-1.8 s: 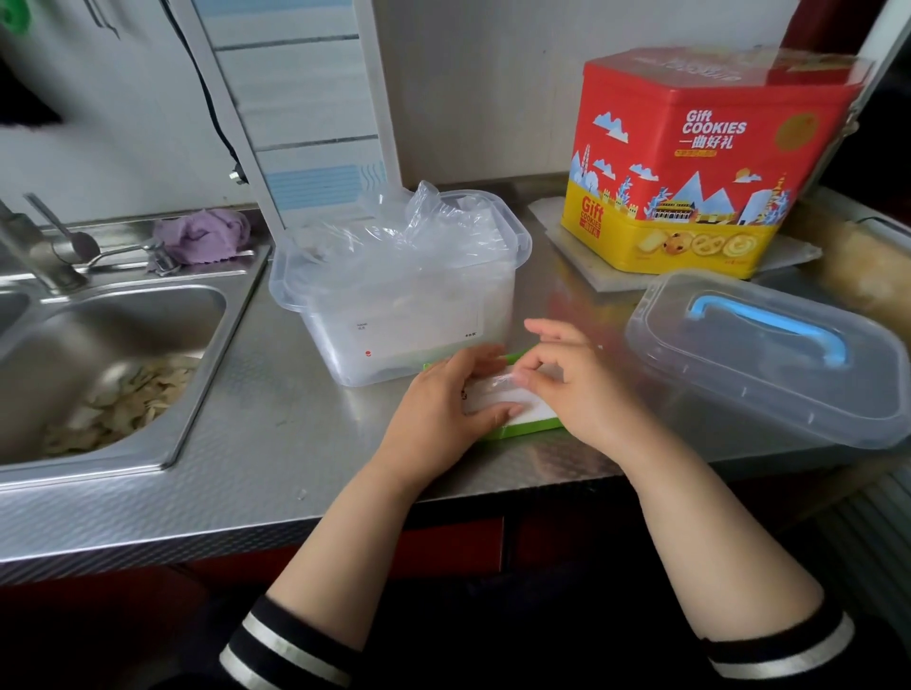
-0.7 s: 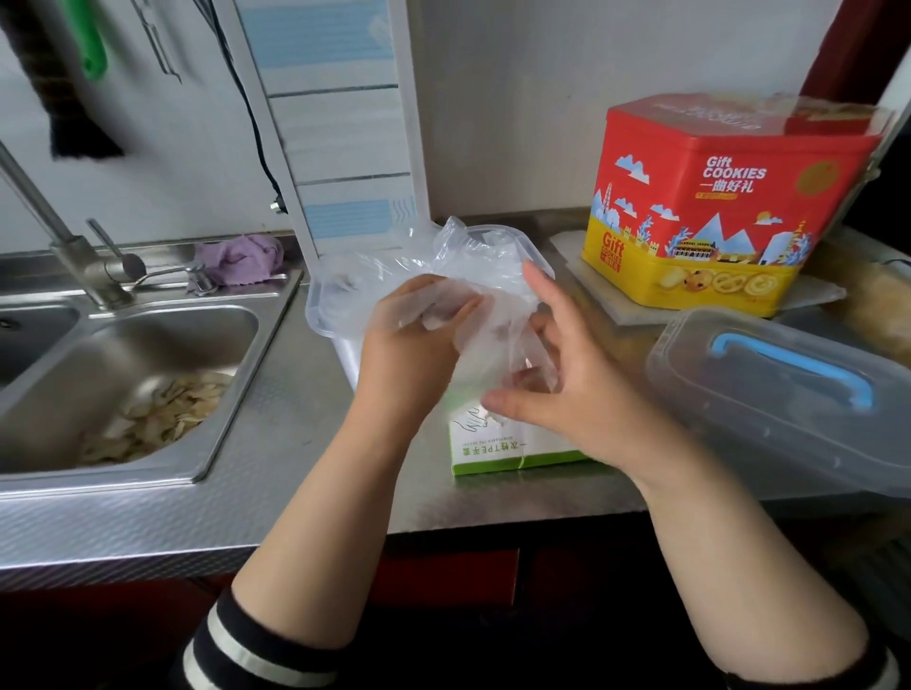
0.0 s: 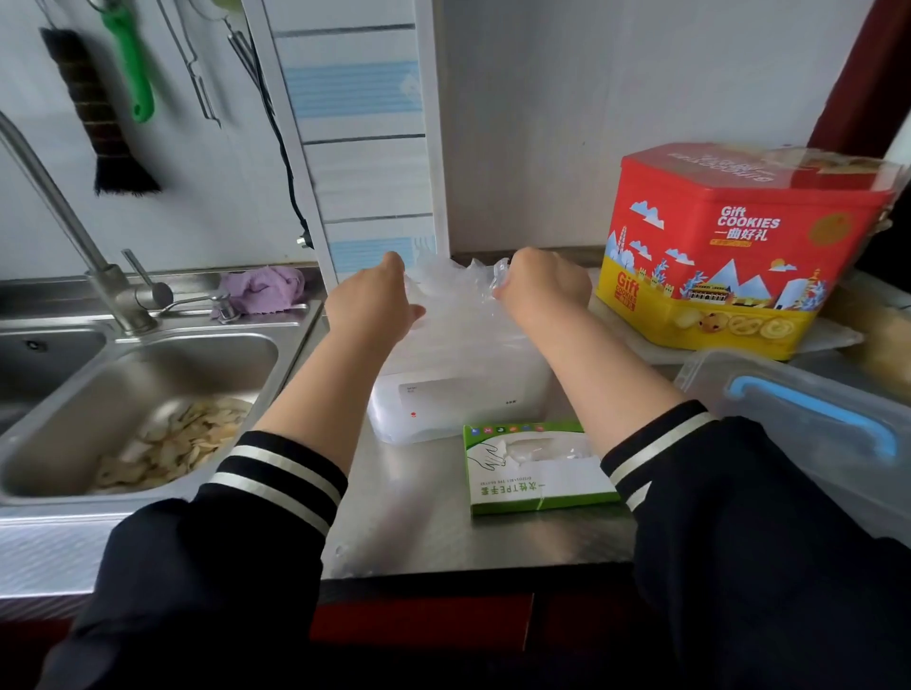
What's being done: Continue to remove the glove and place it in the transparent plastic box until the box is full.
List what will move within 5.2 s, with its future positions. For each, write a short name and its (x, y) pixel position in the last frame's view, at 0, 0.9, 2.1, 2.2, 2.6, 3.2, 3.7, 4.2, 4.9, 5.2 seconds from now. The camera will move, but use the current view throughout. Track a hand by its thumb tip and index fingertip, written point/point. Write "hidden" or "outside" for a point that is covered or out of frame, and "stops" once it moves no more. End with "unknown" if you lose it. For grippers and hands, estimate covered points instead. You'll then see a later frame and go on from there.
green and white glove carton: (548, 465) (554, 472) (583, 473) (587, 471) (560, 473) (560, 473) (560, 473) (560, 473) (549, 476) (551, 475)
clear disposable glove: hidden hidden (567, 431) (589, 409) (601, 431) (462, 307) (454, 310) (455, 320) hidden hidden
left hand: (419, 301)/(391, 267) (578, 484)/(541, 404) (569, 484)/(533, 400) (567, 488)/(535, 404) (597, 406)/(565, 355) (420, 248)/(404, 251) (430, 290)/(418, 269) (528, 382)/(532, 375) (563, 477)/(535, 427) (561, 478)/(534, 422)
right hand: (508, 281)/(515, 278) (539, 452)/(548, 455) (586, 398)/(572, 408) (616, 347)/(605, 375) (580, 339)/(575, 366) (496, 264)/(510, 248) (488, 295)/(508, 251) (544, 356)/(556, 359) (557, 450)/(551, 460) (542, 436)/(552, 444)

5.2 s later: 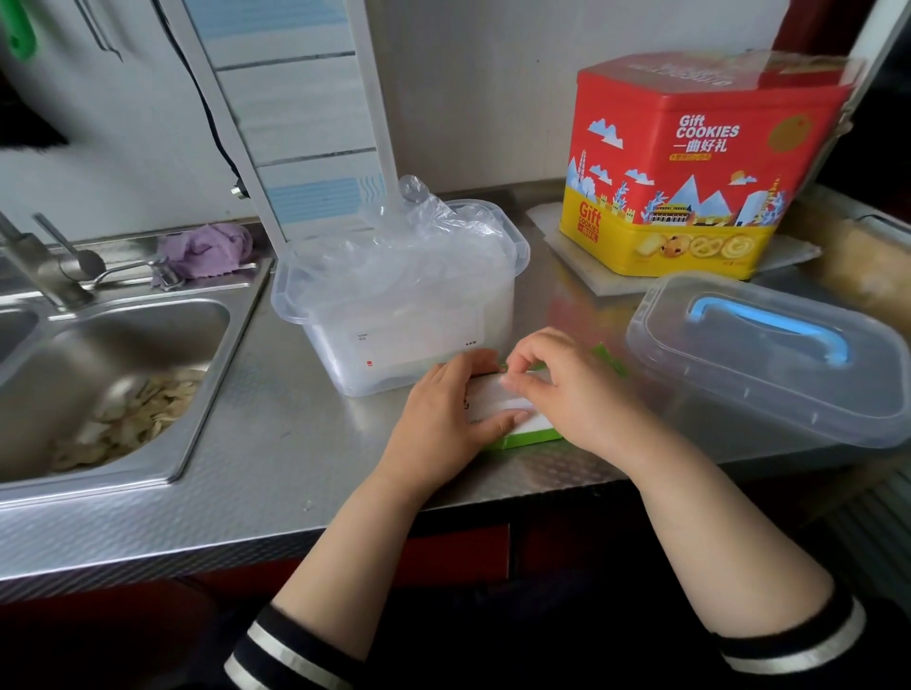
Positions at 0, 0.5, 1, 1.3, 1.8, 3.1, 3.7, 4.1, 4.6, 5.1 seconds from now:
green and white glove carton: (515, 410) (555, 404) (523, 404) (523, 404) (523, 404) (523, 404) (523, 404) (523, 404) (520, 414) (527, 411)
clear disposable glove: (501, 387) (532, 346) (500, 382) (443, 312) (393, 256) (407, 272) (386, 258) (386, 258) hidden hidden
clear disposable glove: hidden hidden hidden hidden hidden hidden hidden hidden (493, 393) (510, 383)
left hand: (525, 412)/(496, 360) (524, 407)/(493, 329) (447, 330)/(464, 331) (399, 277)/(410, 275) (396, 229)/(389, 217) (394, 303)/(417, 260) (369, 235)/(381, 244) (483, 355)/(484, 325) (521, 415)/(493, 342) (516, 419)/(490, 346)
right hand: (502, 372)/(513, 379) (605, 236)/(596, 262) (537, 288)/(529, 314) (480, 345)/(475, 254) (452, 206)/(451, 223) (410, 253)/(430, 259) (448, 207)/(442, 217) (487, 354)/(489, 349) (505, 376)/(512, 390) (522, 356)/(521, 369)

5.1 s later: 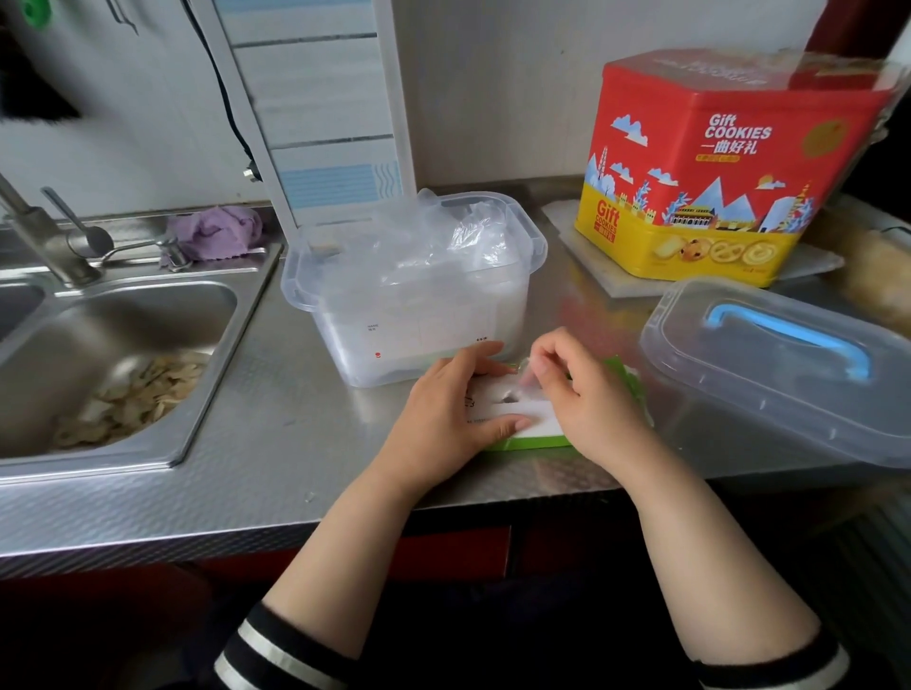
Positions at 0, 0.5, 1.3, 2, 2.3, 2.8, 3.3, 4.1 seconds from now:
clear disposable glove: (521, 383) (513, 365) (550, 318) (487, 299) (437, 237) (425, 245) (411, 239) hidden
clear disposable glove: hidden hidden hidden hidden (536, 352) (536, 352) (536, 352) (582, 279)
left hand: (526, 420)/(503, 345) (523, 413)/(503, 363) (527, 423)/(500, 363) (465, 196)/(469, 221) (385, 152)/(391, 179) (391, 221)/(364, 201) (363, 167)/(382, 175) (535, 418)/(551, 349)
right hand: (535, 357)/(534, 370) (489, 396)/(512, 348) (599, 234)/(563, 251) (470, 245)/(476, 246) (487, 189)/(485, 191) (460, 220)/(467, 171) (534, 112)/(518, 180) (607, 196)/(591, 237)

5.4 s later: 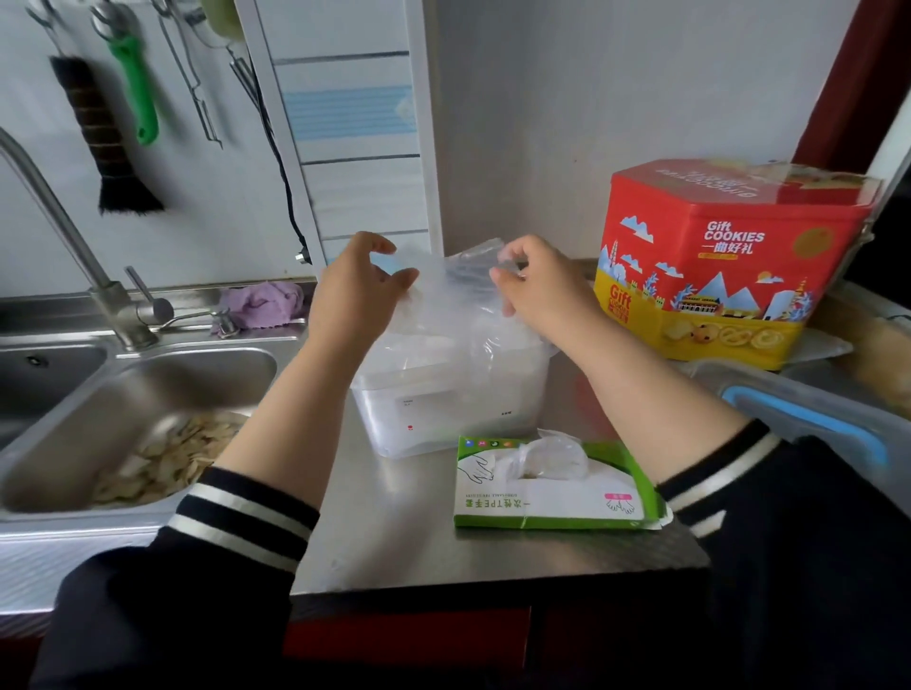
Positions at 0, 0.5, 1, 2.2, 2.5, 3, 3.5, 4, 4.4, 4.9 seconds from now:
clear disposable glove: (463, 313) (440, 326) (438, 331) hidden hidden hidden hidden hidden hidden hidden
clear disposable glove: (549, 457) (549, 457) (549, 457) (563, 418) (574, 396) (532, 355) (485, 322) (447, 313) (444, 322) (444, 322)
left hand: (410, 264)/(389, 249) (392, 300)/(381, 268) (492, 379)/(485, 385) (544, 480)/(523, 447) (485, 396)/(489, 373) (536, 316)/(511, 336) (456, 264)/(454, 294) (392, 309)/(394, 277) (405, 323)/(395, 289) (550, 424)/(542, 390)
right hand: (492, 264)/(502, 259) (518, 300)/(509, 283) (536, 311)/(541, 345) (604, 314)/(588, 324) (612, 259)/(597, 282) (606, 274)/(588, 260) (533, 272)/(523, 290) (500, 296)/(515, 298) (499, 303)/(530, 265) (529, 465)/(536, 432)

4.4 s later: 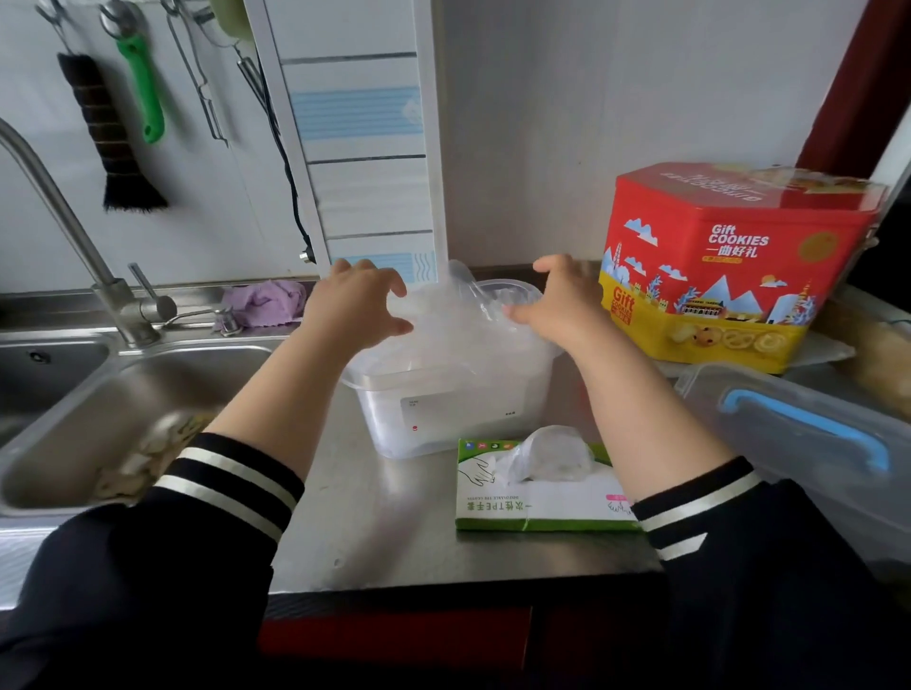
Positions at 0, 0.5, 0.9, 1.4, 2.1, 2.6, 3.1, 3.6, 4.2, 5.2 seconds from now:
green and white glove carton: (548, 488) (548, 488) (565, 497) (574, 497) (556, 491) (556, 491) (556, 491) (556, 491) (565, 498) (575, 495)
clear disposable glove: (548, 454) (548, 454) (545, 449) (590, 401) (595, 447) (504, 372) (450, 326) (451, 326) hidden hidden
clear disposable glove: hidden hidden hidden hidden hidden (541, 462) (541, 462) (541, 462) (537, 450) (607, 397)
left hand: (410, 324)/(401, 291) (556, 427)/(548, 393) (565, 476)/(544, 419) (571, 480)/(547, 420) (585, 356)/(567, 437) (490, 290)/(479, 291) (414, 291)/(406, 282) (410, 288)/(411, 282) (557, 471)/(538, 408) (551, 471)/(532, 425)
right hand: (505, 305)/(535, 268) (533, 468)/(541, 435) (552, 412)/(545, 417) (656, 305)/(648, 332) (583, 359)/(568, 317) (556, 312)/(558, 334) (485, 291)/(493, 265) (533, 247)/(534, 241) (535, 420)/(536, 437) (636, 287)/(614, 290)

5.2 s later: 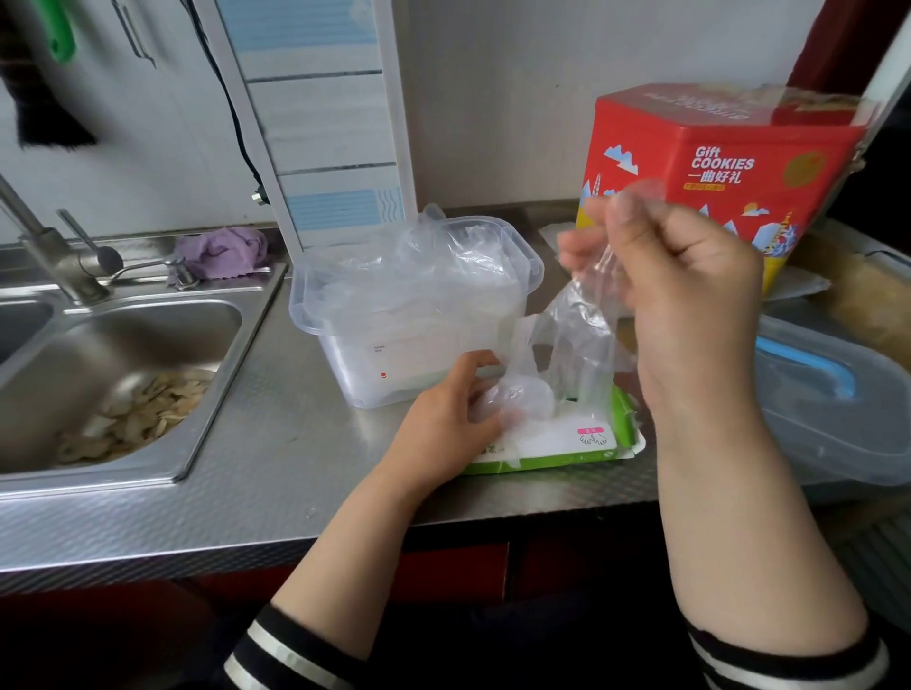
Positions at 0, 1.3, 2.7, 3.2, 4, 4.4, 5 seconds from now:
green and white glove carton: (548, 432) (526, 429) (526, 429) (543, 433) (542, 436) (540, 436) (546, 429)
clear disposable glove: (576, 320) (453, 251) (421, 264) (421, 264) hidden hidden hidden
clear disposable glove: (521, 394) (521, 394) (521, 394) (513, 398) (515, 392) (515, 387) (536, 337)
left hand: (524, 409)/(504, 364) (396, 179)/(400, 214) (415, 250)/(423, 242) (529, 419)/(508, 368) (509, 391)/(500, 389) (506, 388)/(493, 372) (533, 421)/(500, 355)
right hand: (611, 199)/(587, 203) (503, 209)/(499, 229) (526, 250)/(526, 266) (504, 363)/(512, 378) (501, 344)/(501, 326) (497, 375)/(511, 396) (554, 236)/(531, 249)

